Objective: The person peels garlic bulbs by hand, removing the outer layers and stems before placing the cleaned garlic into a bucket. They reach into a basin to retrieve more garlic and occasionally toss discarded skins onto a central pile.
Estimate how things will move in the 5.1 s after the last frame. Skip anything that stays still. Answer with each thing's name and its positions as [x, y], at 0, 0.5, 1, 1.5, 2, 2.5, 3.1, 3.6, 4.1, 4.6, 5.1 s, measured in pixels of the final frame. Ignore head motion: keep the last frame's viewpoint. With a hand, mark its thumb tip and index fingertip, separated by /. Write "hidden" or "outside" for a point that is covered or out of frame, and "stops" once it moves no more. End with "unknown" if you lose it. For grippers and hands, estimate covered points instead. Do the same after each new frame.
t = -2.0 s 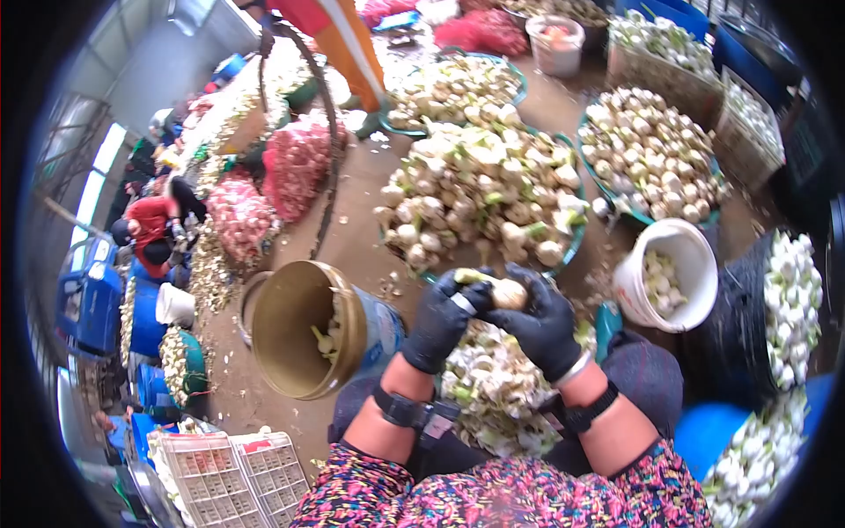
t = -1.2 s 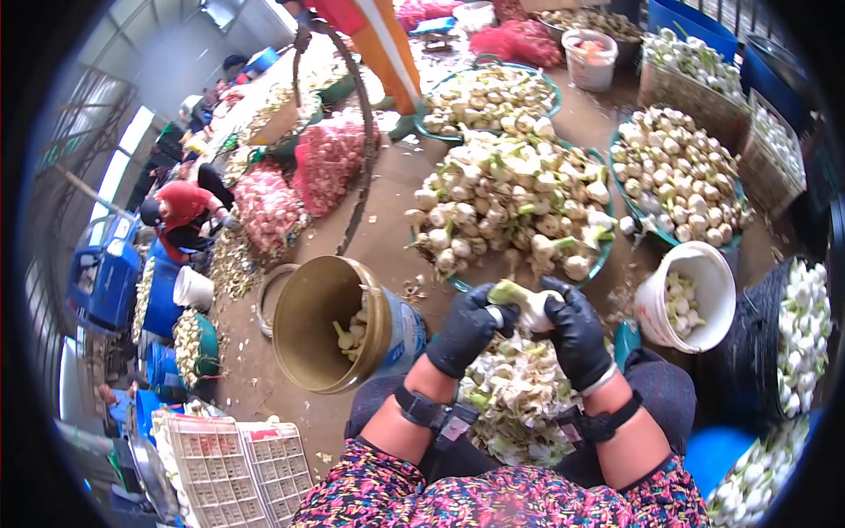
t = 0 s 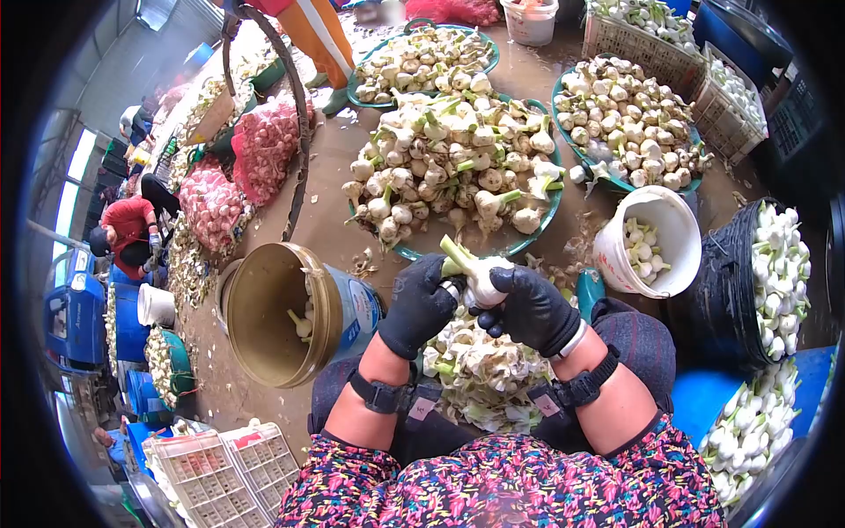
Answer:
garlic bulb with stem: [486, 277] [487, 269] [430, 252] hidden hidden hidden hidden hidden hidden hidden hidden
garlic bulb with stem: [488, 205] [488, 205] [488, 205] [488, 205] [492, 221] [496, 246] [479, 264] [484, 255] [480, 285] [472, 281] [441, 252]
left hand: [460, 284]/[464, 269] [457, 275]/[459, 245] [393, 242]/[415, 235] [304, 250]/[301, 233] [504, 215]/[504, 193] [475, 232]/[484, 215] [441, 259]/[449, 248] [438, 256]/[452, 243] [442, 275]/[448, 258] [447, 276]/[456, 252] [413, 244]/[426, 231]
right hand: [499, 267]/[479, 280] [469, 298]/[486, 246] [538, 275]/[525, 258] [483, 342]/[479, 329] [496, 298]/[494, 275] [484, 280]/[507, 213] [472, 288]/[481, 238] [480, 270]/[486, 228] [499, 254]/[465, 276] [488, 259]/[463, 262] [481, 333]/[486, 303]

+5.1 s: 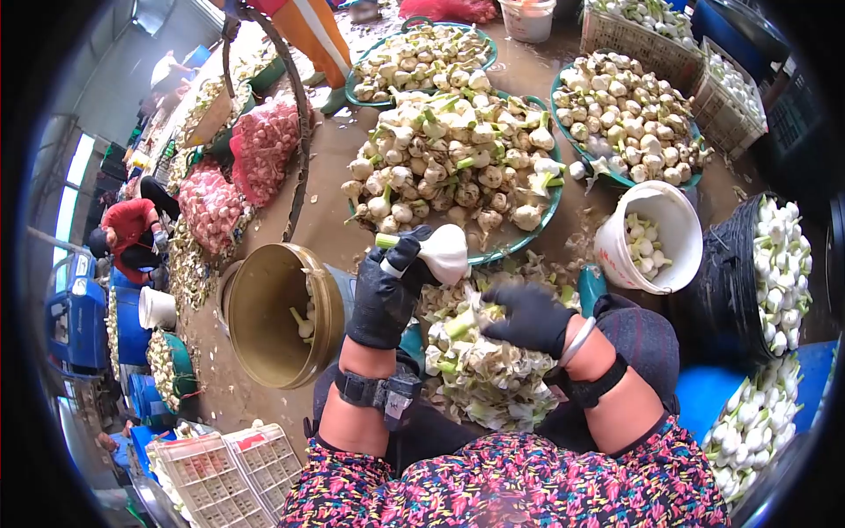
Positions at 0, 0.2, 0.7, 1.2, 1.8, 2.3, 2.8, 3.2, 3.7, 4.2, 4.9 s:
garlic bulb with stem: [442, 251] [468, 247] [466, 239] [471, 234] [485, 252] hidden hidden hidden hidden hidden hidden
garlic bulb with stem: hidden hidden hidden hidden hidden hidden [463, 215] [500, 250] [496, 257] [498, 251] [506, 245]
left hand: [413, 243]/[427, 229] [432, 248]/[438, 232] [427, 251]/[433, 239] [437, 252]/[444, 231] [460, 274]/[464, 250] [408, 233]/[413, 224] [452, 217]/[452, 212] [468, 248]/[476, 230] [464, 255]/[474, 244] [472, 255]/[481, 238] [469, 265]/[476, 248]
right hand: [483, 332]/[487, 301] [482, 270]/[493, 259] [471, 273]/[498, 250] [489, 259]/[509, 243] [516, 251]/[519, 246] [560, 234]/[556, 225] [547, 219]/[546, 220] [486, 266]/[492, 228] [493, 263]/[495, 235] [494, 269]/[498, 230] [506, 256]/[504, 229]

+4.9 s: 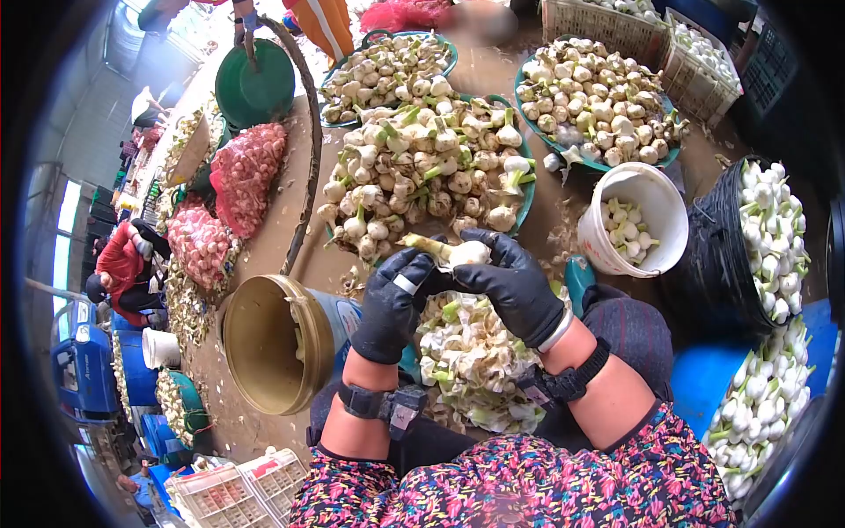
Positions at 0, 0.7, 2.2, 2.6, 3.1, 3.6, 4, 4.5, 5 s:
garlic bulb with stem: [466, 255] [469, 291] [474, 278] [441, 251] [261, 281] hidden hidden hidden hidden
garlic bulb with long green stem: hidden hidden hidden hidden hidden hidden hidden [481, 256] [467, 267]
left hand: [431, 279]/[435, 262] [441, 290]/[449, 273] [440, 278]/[449, 261] [410, 263]/[418, 245] [243, 289]/[244, 280] [440, 232]/[431, 212] [430, 179]/[431, 166] [434, 245]/[445, 231] [431, 266]/[438, 252]
right hand: [465, 266]/[464, 239] [480, 255]/[451, 275] [483, 254]/[481, 231] [465, 344]/[477, 332] [461, 322]/[468, 317] [465, 329]/[474, 315] [475, 305]/[486, 292] [470, 279]/[477, 223] [464, 286]/[464, 241]

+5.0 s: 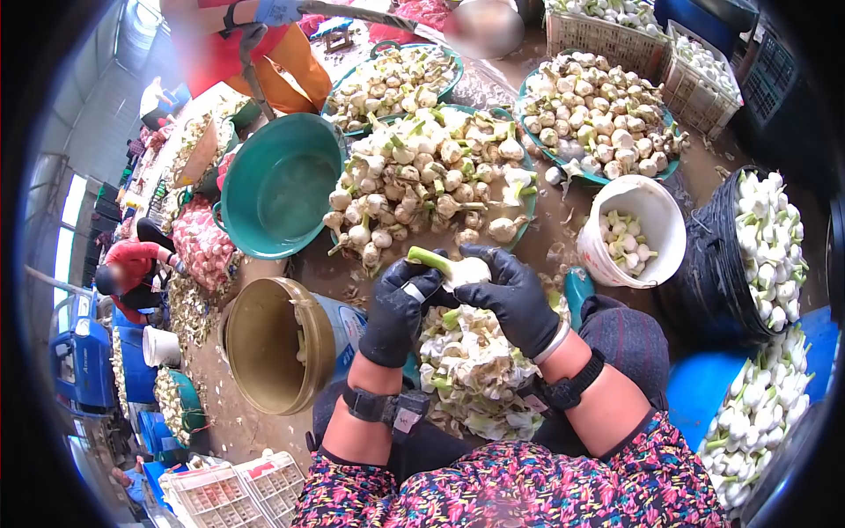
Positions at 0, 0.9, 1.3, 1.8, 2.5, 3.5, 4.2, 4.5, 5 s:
garlic bulb with long green stem: [466, 273] [462, 273] [466, 276] [460, 273] [457, 278] [450, 301] [435, 277] [282, 272] hidden
left hand: [432, 271]/[439, 259] [433, 274]/[442, 264] [435, 273]/[444, 264] [431, 271]/[439, 253] [433, 282]/[440, 268] [421, 296]/[414, 255] [404, 290]/[406, 269] [261, 281]/[260, 267] [463, 266]/[444, 250]
right hand: [463, 291]/[464, 249] [467, 276]/[462, 247] [465, 284]/[461, 255] [459, 283]/[458, 249] [456, 290]/[457, 249] [463, 266]/[438, 293] [457, 308]/[467, 283] [464, 314]/[461, 306] [459, 321]/[464, 308]

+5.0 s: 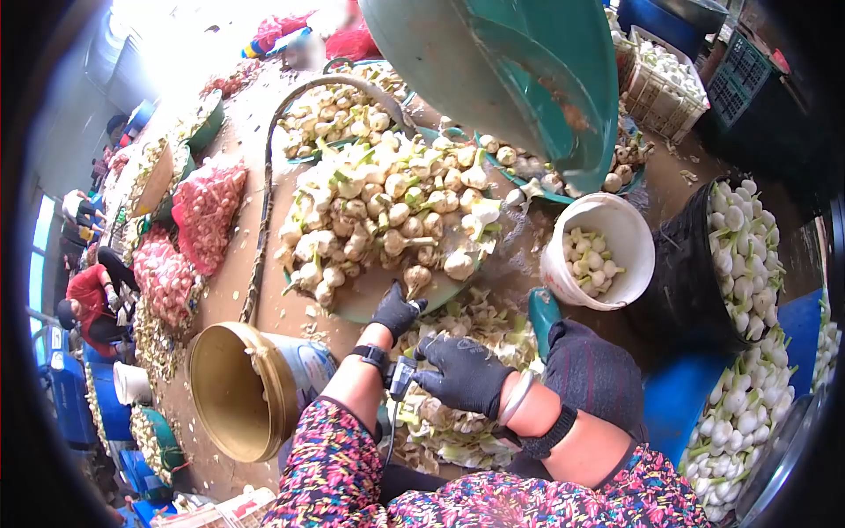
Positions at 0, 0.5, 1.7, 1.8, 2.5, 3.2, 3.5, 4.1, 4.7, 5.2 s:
garlic bulb with brownish skin: [417, 279] [422, 311] [405, 344] [404, 354] [410, 369] [357, 358] [235, 350] hidden hidden hidden
white garlic bulb: [486, 211] [486, 211] [486, 211] [486, 211] [486, 211] [486, 211] [486, 211] [486, 211] [235, 376] hidden
left hand: [421, 302]/[400, 284] [396, 327]/[403, 305] [388, 349]/[393, 331] [385, 350]/[392, 335] [396, 363]/[396, 337] [322, 339]/[326, 317] [227, 334]/[230, 323] [488, 240]/[483, 238] [219, 352]/[220, 347] [429, 299]/[427, 282]
right hand: [417, 375]/[421, 358] [427, 329]/[427, 263] [409, 335]/[413, 299] [423, 323]/[406, 315] [422, 324]/[408, 326] [431, 377]/[436, 361] [426, 397]/[429, 376] [465, 347]/[463, 313] [426, 407]/[423, 381] [433, 381]/[430, 353]

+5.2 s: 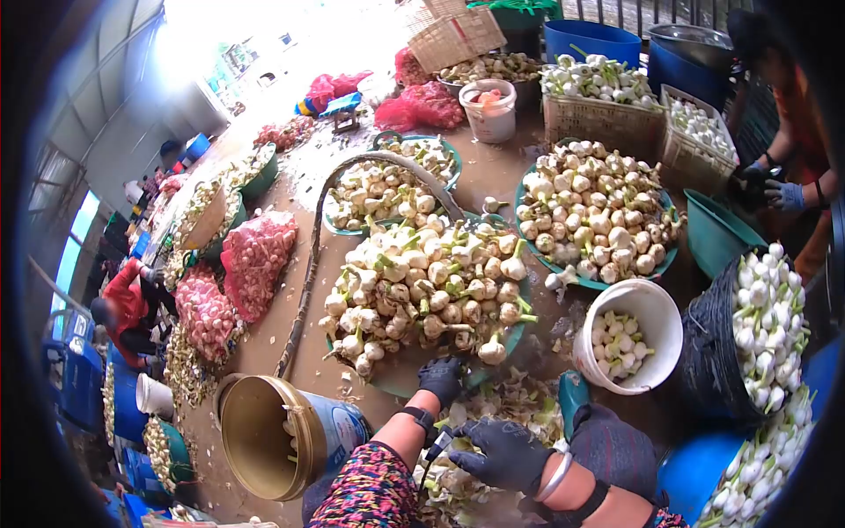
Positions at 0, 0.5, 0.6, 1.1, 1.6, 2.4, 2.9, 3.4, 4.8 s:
garlic bulb with green stem: [449, 387] [460, 400] [454, 406] [451, 404] [455, 418] [330, 385] hidden hidden hidden
garlic bulb with short stem: [492, 351] [492, 351] [492, 351] [492, 351] [492, 351] [492, 351] [492, 351] [478, 365] [427, 453]
left hand: [462, 380]/[461, 363] [417, 406]/[431, 383] [407, 418]/[420, 396] [406, 427]/[415, 410] [399, 426]/[412, 412] [295, 395]/[302, 388] [484, 374]/[490, 345] [471, 379]/[482, 364] [423, 445]/[422, 418]
right hand: [451, 460]/[453, 435] [429, 438]/[447, 385] [423, 447]/[438, 398] [422, 442]/[435, 401] [450, 411]/[429, 423] [466, 479]/[473, 471] [446, 438]/[454, 425] [477, 383]/[507, 348] [432, 458]/[425, 464]

